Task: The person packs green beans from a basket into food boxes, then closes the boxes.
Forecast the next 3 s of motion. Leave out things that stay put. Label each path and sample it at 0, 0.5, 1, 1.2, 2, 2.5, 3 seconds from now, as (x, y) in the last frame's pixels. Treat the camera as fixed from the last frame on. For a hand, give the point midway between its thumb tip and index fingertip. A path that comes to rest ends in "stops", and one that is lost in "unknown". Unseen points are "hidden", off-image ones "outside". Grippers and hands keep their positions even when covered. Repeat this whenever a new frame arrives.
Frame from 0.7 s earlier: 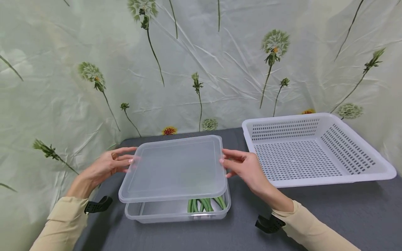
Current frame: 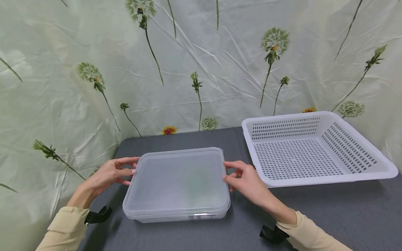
left hand: (134, 166) (133, 169) (136, 168) (135, 168) (156, 167) (159, 170) unknown
right hand: (221, 171) (221, 173) (223, 174) (223, 173) (204, 163) (196, 165) unknown

